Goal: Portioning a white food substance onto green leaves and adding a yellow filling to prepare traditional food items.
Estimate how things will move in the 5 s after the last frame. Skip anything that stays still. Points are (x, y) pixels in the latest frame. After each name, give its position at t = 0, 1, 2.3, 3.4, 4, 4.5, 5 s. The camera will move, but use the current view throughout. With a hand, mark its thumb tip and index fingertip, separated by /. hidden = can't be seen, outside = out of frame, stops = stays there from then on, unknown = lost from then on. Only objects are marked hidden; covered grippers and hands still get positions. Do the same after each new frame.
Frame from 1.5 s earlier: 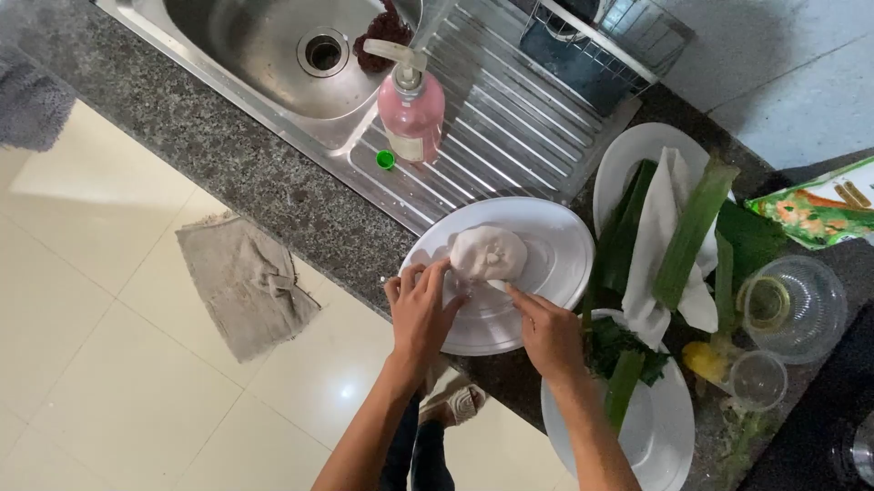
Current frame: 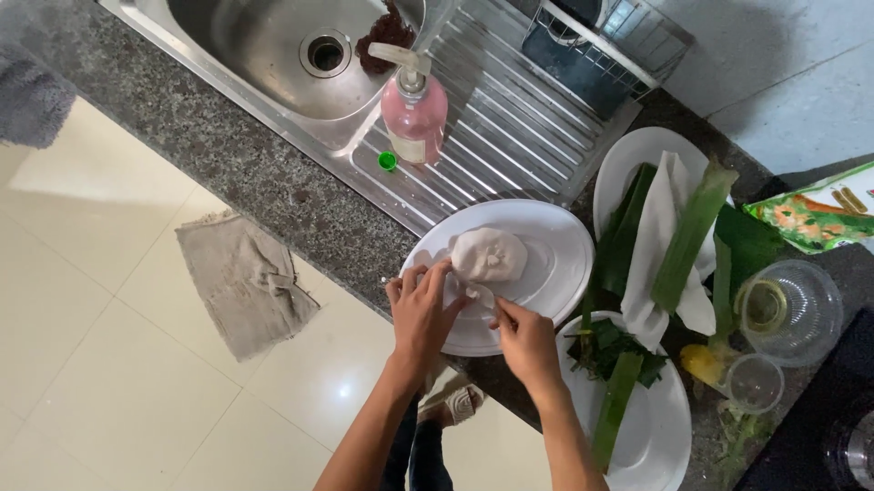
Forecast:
small white plastic spoon: (486, 299) (619, 406) (637, 452) (673, 448) (691, 449) (659, 419) (637, 410)
small piece of white dough: (472, 292) (586, 376) (618, 436) (626, 436) (642, 437) hidden hidden
left hand: (463, 297)/(451, 268) (581, 373)/(592, 357) (639, 441)/(631, 447) (489, 265)/(492, 258) (513, 312)/(519, 280) (605, 419)/(635, 385) (604, 424)/(627, 384)
right hand: (499, 311)/(494, 297) (620, 431)/(616, 414) (608, 445)/(614, 422) (630, 443)/(628, 423) (641, 440)/(643, 437) (629, 420)/(627, 406) (619, 417)/(615, 408)

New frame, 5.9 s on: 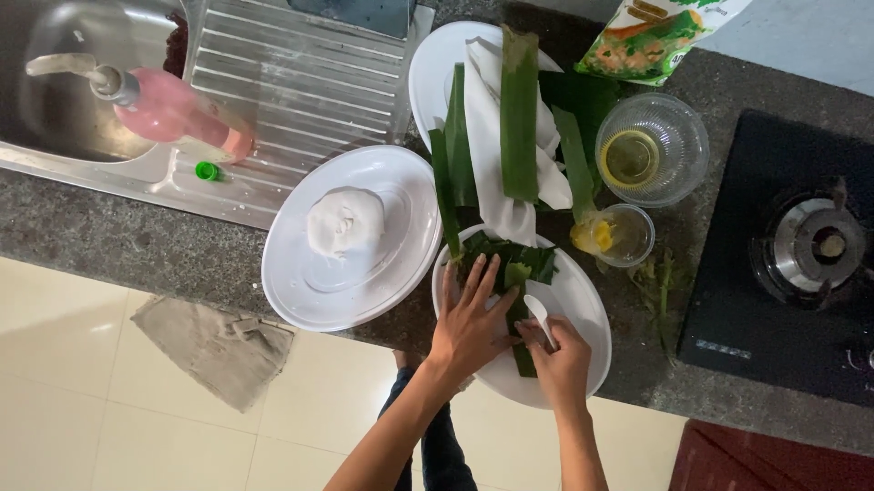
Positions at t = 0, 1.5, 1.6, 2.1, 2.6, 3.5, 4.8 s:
right hand: (522, 328)/(525, 326) (513, 350)/(517, 325) (514, 345)/(517, 318) (521, 338)/(519, 322) (519, 338)/(515, 317) (519, 332)/(516, 321) (524, 331)/(522, 317)

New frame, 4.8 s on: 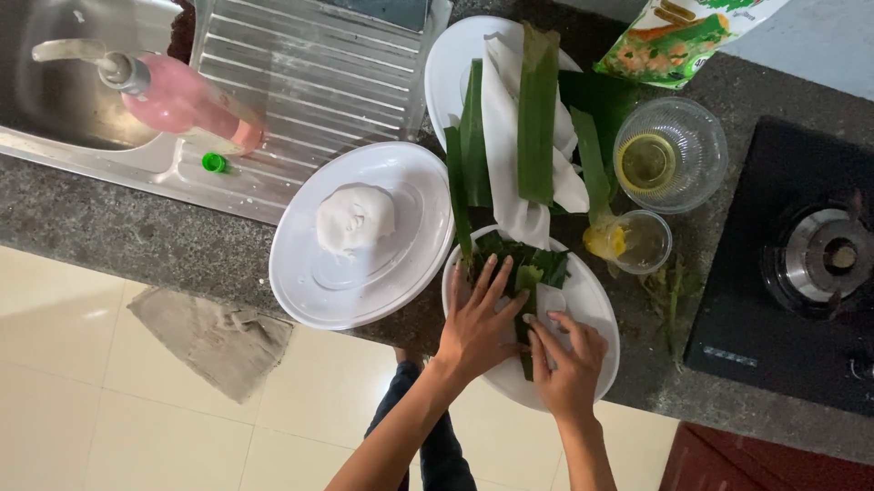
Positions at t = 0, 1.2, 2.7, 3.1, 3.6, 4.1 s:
right hand: (532, 333)/(531, 320) (524, 343)/(529, 327) (519, 348)/(519, 330) (528, 344)/(528, 323) stops

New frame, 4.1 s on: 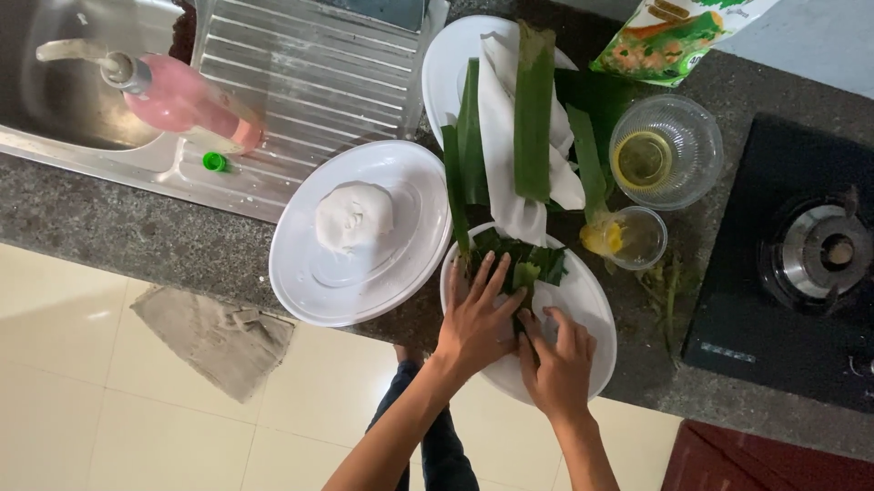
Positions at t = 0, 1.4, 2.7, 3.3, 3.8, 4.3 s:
small white plastic spoon: (545, 303) (545, 303) (603, 346) (621, 236) (619, 233) (637, 223)
left hand: (523, 329)/(524, 292) (520, 335)/(524, 291) (522, 347)/(526, 289) stops
right hand: (524, 335)/(525, 314) (524, 340)/(528, 318) (591, 341)/(595, 327) (638, 241)/(642, 240) (625, 236)/(633, 245) (653, 240)/(655, 235)

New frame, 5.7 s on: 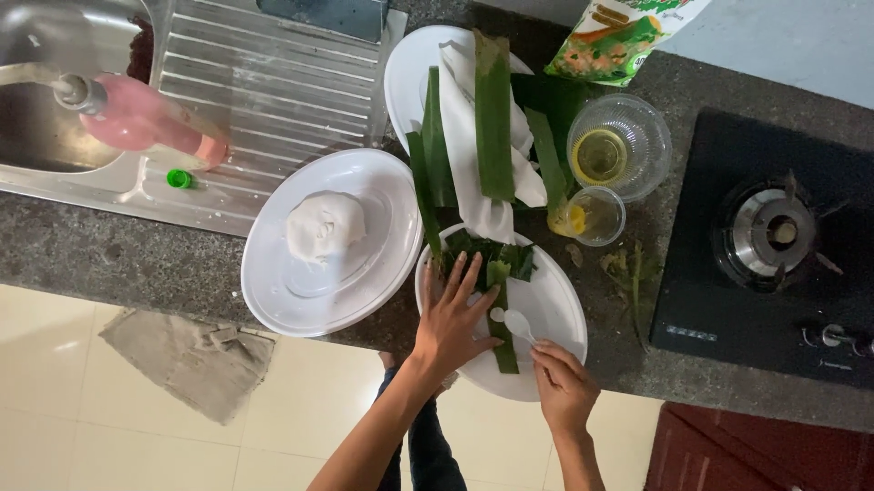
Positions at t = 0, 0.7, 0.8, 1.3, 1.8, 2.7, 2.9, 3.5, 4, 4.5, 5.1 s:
small white plastic spoon: (520, 327) (539, 310) (535, 309) (531, 299) stops
green banana leaf strip: (500, 319) (500, 319) (500, 319) (497, 319) (495, 319) (493, 335) (496, 335) (495, 338) (500, 341) (498, 350) (502, 351)
left hand: (499, 341)/(497, 289) (497, 343)/(496, 288) (494, 343)/(499, 288) (475, 323)/(469, 313) (481, 308)/(471, 294) (490, 303)/(502, 299) (489, 301)/(508, 297) (507, 291)/(515, 299) (511, 304)/(515, 300) (510, 315)/(516, 306) (511, 307)/(503, 321)
right hand: (534, 355)/(533, 352) (554, 340)/(556, 328) (550, 336)/(553, 325) (508, 303)/(521, 287) (506, 301)/(518, 283) (527, 315)/(520, 306) (525, 322)/(516, 315) (523, 327)/(513, 319) (540, 316)/(536, 298) (525, 320)/(519, 311) (525, 313)/(518, 317)

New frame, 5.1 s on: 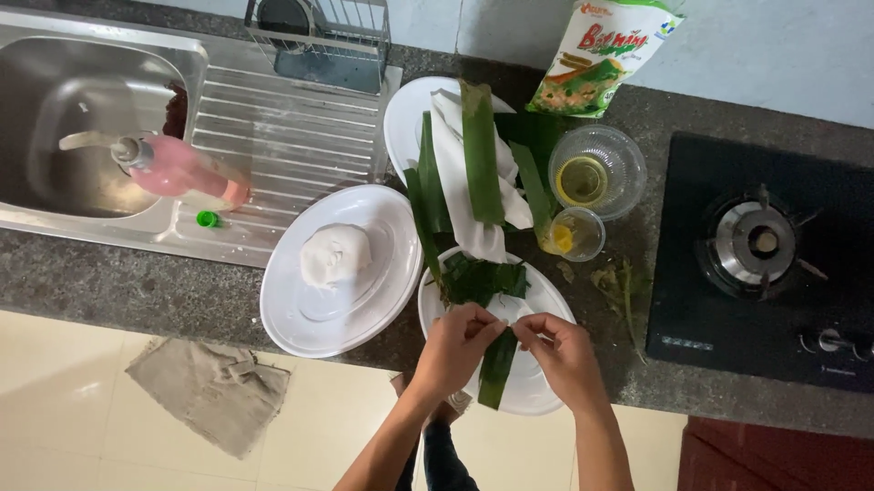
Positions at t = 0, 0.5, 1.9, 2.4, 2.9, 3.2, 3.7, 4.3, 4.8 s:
green banana leaf strip: (497, 364) (500, 364) (517, 327) (518, 329) (513, 335) (517, 343) (512, 347) (504, 356) (498, 361)
left hand: (502, 322)/(496, 335) (498, 320)/(507, 320) (507, 346)/(513, 334) (508, 347)/(510, 326) (501, 352)/(501, 322) (506, 357)/(503, 312) (506, 354)/(507, 332) (503, 344)/(504, 346) (495, 345)/(499, 349)
right hand: (516, 328)/(512, 333) (518, 374)/(505, 353) (519, 355)/(532, 332) (515, 355)/(531, 335) (522, 354)/(531, 325) (520, 351)/(512, 321) (522, 348)/(514, 336) (515, 347)/(509, 349) (508, 353)/(510, 357)

